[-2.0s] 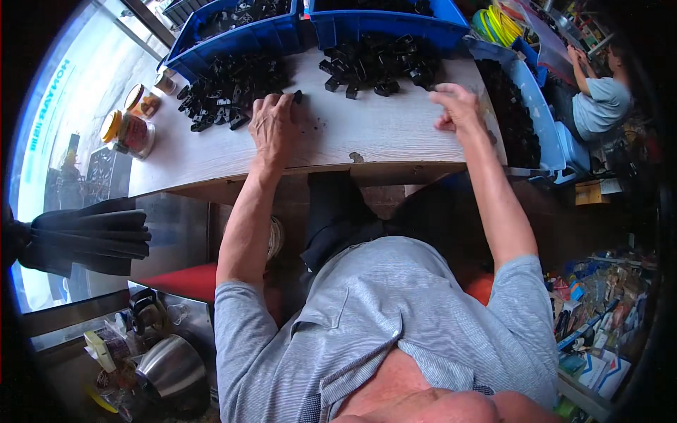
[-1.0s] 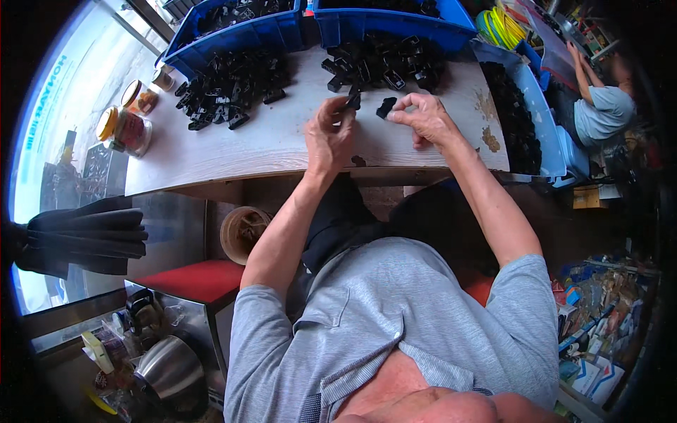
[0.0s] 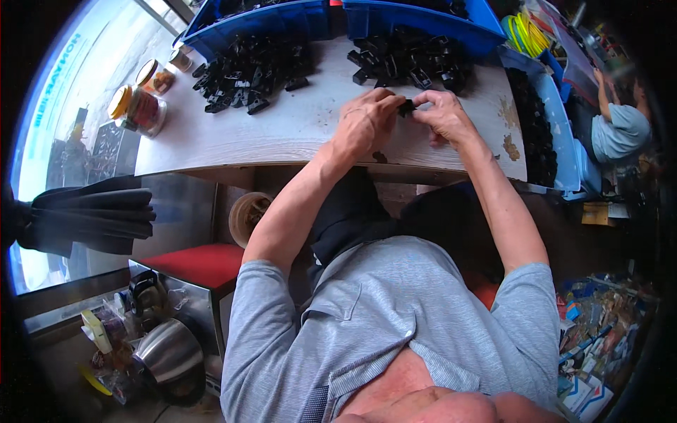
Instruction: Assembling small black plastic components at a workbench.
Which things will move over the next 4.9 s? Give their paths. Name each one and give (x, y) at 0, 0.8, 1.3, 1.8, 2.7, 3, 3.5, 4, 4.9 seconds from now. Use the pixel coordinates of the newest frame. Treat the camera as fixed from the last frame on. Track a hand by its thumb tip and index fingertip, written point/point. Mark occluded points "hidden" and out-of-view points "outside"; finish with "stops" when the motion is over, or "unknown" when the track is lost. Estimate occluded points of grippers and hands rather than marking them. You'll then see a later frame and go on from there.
black plastic insert: (296, 84) (296, 84) (296, 84) hidden hidden (330, 90) (379, 99) (412, 117) hidden
black plastic housing: hidden hidden hidden hidden hidden (435, 83) (415, 107) (421, 115) hidden
left hand: (390, 110)/(401, 98) (396, 114)/(422, 98) (397, 121)/(418, 103) (324, 84)/(324, 68) (310, 98)/(329, 82) (323, 98)/(330, 83) (367, 105)/(378, 89) (402, 118)/(419, 110) (264, 113)/(263, 96)
right hand: (413, 114)/(412, 104) (420, 118)/(412, 103) (417, 119)/(409, 104) (423, 114)/(426, 103) (423, 89)/(437, 80) (417, 83)/(426, 75) (424, 113)/(427, 104) (423, 125)/(418, 112) (468, 102)/(472, 101)

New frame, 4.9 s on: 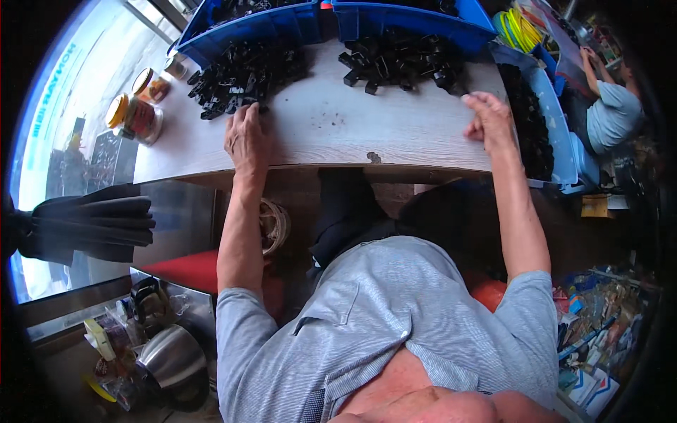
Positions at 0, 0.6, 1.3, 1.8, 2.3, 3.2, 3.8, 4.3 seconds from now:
black plastic insert: (260, 108) (315, 96) (362, 103) (407, 112) hidden hidden hidden hidden
black plastic housing: hidden hidden (421, 101) (418, 110) (418, 116) hidden hidden hidden
black plastic insert: hidden hidden (260, 108) (260, 108) (260, 108) (303, 103) (313, 101) (367, 98)
black plastic housing: hidden hidden hidden hidden hidden hidden (427, 82) (401, 100)
left hand: (258, 119)/(257, 102) (310, 104)/(310, 91) (352, 111)/(360, 96) (394, 120)/(414, 102) (398, 130)/(416, 106) (291, 111)/(297, 94) (304, 115)/(309, 96) (364, 108)/(363, 92)
right hand: (460, 99)/(464, 98) (410, 89)/(423, 91) (422, 109)/(429, 106) (418, 122)/(413, 112) (415, 124)/(411, 114) (447, 89)/(452, 80) (407, 85)/(419, 81) (406, 107)/(414, 108)

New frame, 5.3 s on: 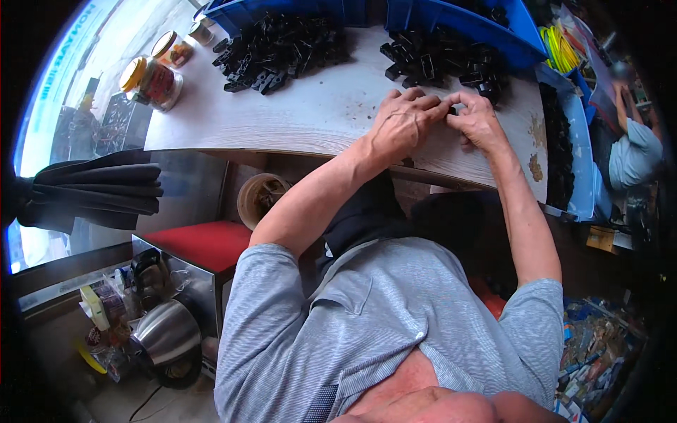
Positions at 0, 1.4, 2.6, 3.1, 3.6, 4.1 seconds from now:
black plastic insert: hidden (364, 81) (368, 80) (376, 84) (383, 88) (393, 90)
black plastic housing: hidden (487, 97) (485, 98) (447, 98) (438, 97) (445, 95)
left hand: (428, 122)/(453, 100) (352, 96)/(364, 75) (405, 120)/(407, 107) (372, 81)/(387, 63) (369, 96)/(381, 77) (384, 102)/(392, 83)
right hand: (449, 118)/(445, 107) (493, 87)/(496, 94) (484, 89)/(488, 94) (456, 118)/(464, 118) (439, 108)/(453, 101) (439, 104)/(448, 104)

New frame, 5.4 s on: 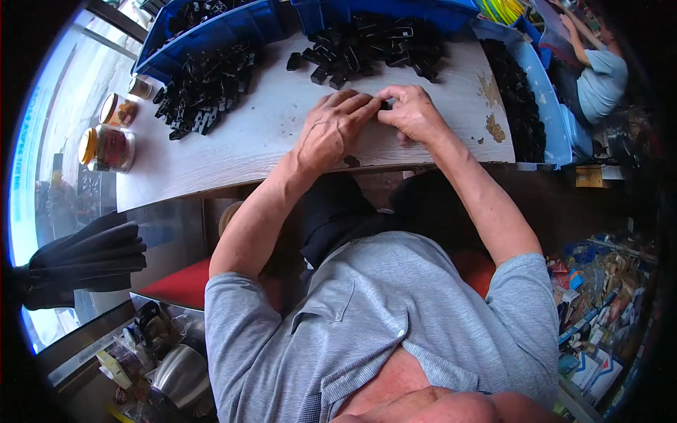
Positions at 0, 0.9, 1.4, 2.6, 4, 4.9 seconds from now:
black plastic insert: (294, 61) (301, 76) (304, 84) (366, 86) hidden hidden
black plastic housing: hidden (429, 73) (421, 74) (397, 85) (409, 92) hidden
left hand: (362, 122)/(379, 98) (294, 83)/(301, 68) (298, 96)/(300, 80) (361, 95)/(362, 75) (388, 106)/(403, 85) (260, 93)/(260, 76)
right hand: (382, 116)/(375, 103) (472, 76)/(476, 76) (416, 83)/(425, 87) (401, 93)/(406, 79) (407, 101)/(399, 88) (488, 72)/(493, 73)

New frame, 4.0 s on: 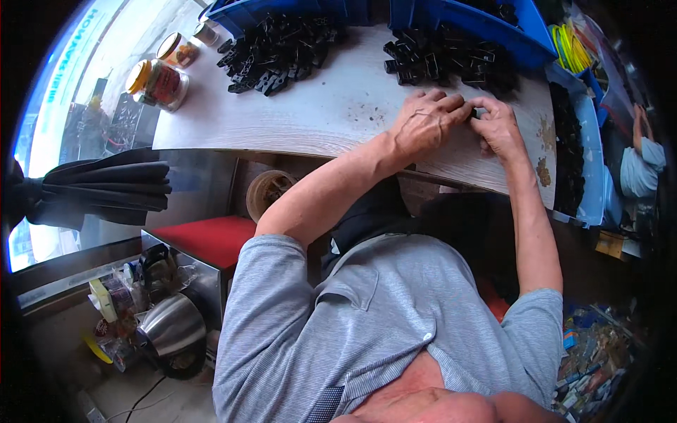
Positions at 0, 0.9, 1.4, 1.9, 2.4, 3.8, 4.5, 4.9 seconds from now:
black plastic housing: hidden hidden (513, 93) (497, 100) (492, 102) (473, 118) hidden hidden
left hand: (453, 120)/(472, 105) (332, 70)/(336, 54) (334, 62)/(331, 56) (338, 66)/(338, 53) (341, 73)/(341, 57) (332, 62)/(333, 48) (337, 71)/(342, 51) (357, 94)/(360, 81)
right hand: (471, 120)/(466, 106) (550, 116)/(553, 118) (502, 99)/(506, 81) (499, 98)/(503, 96) (492, 111)/(500, 107) (475, 131)/(481, 124) (514, 95)/(516, 99) (490, 77)/(492, 82)

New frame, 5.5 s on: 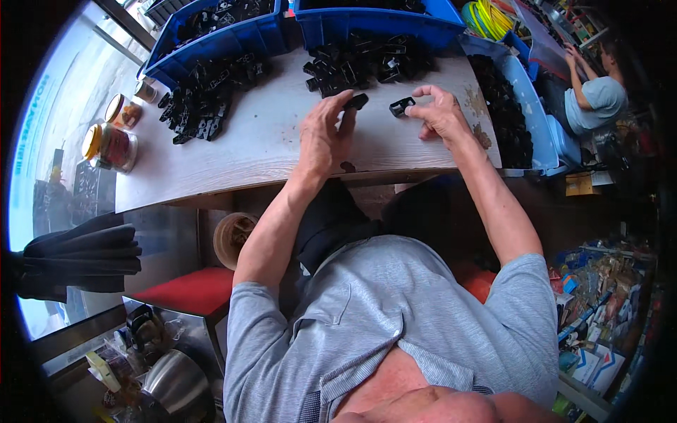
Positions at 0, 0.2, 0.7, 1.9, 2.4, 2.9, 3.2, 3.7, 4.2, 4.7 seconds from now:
black plastic insert: (355, 103) (390, 104) hidden hidden hidden hidden hidden hidden hidden hidden
black plastic insert: hidden hidden hidden hidden hidden hidden hidden (290, 104) (304, 109) (323, 111)
black plastic housing: hidden hidden hidden hidden hidden hidden (394, 83) (388, 79) (378, 83) (385, 95)
left hand: (350, 113)/(350, 94) (374, 110)/(384, 90) (393, 117)/(407, 102) (255, 131)/(263, 108) (275, 129)/(282, 104) (297, 125)/(292, 109) (306, 122)/(301, 108) (286, 113)/(283, 103) (299, 120)/(298, 106) (315, 119)/(318, 103)
right hand: (408, 108)/(414, 100) (403, 116)/(402, 102) (411, 117)/(403, 104) (448, 79)/(451, 79) (396, 67)/(404, 72) (387, 70)/(396, 74) (394, 71)/(397, 75) (383, 85)/(394, 84) (386, 92)/(397, 91) (386, 102)/(393, 94)

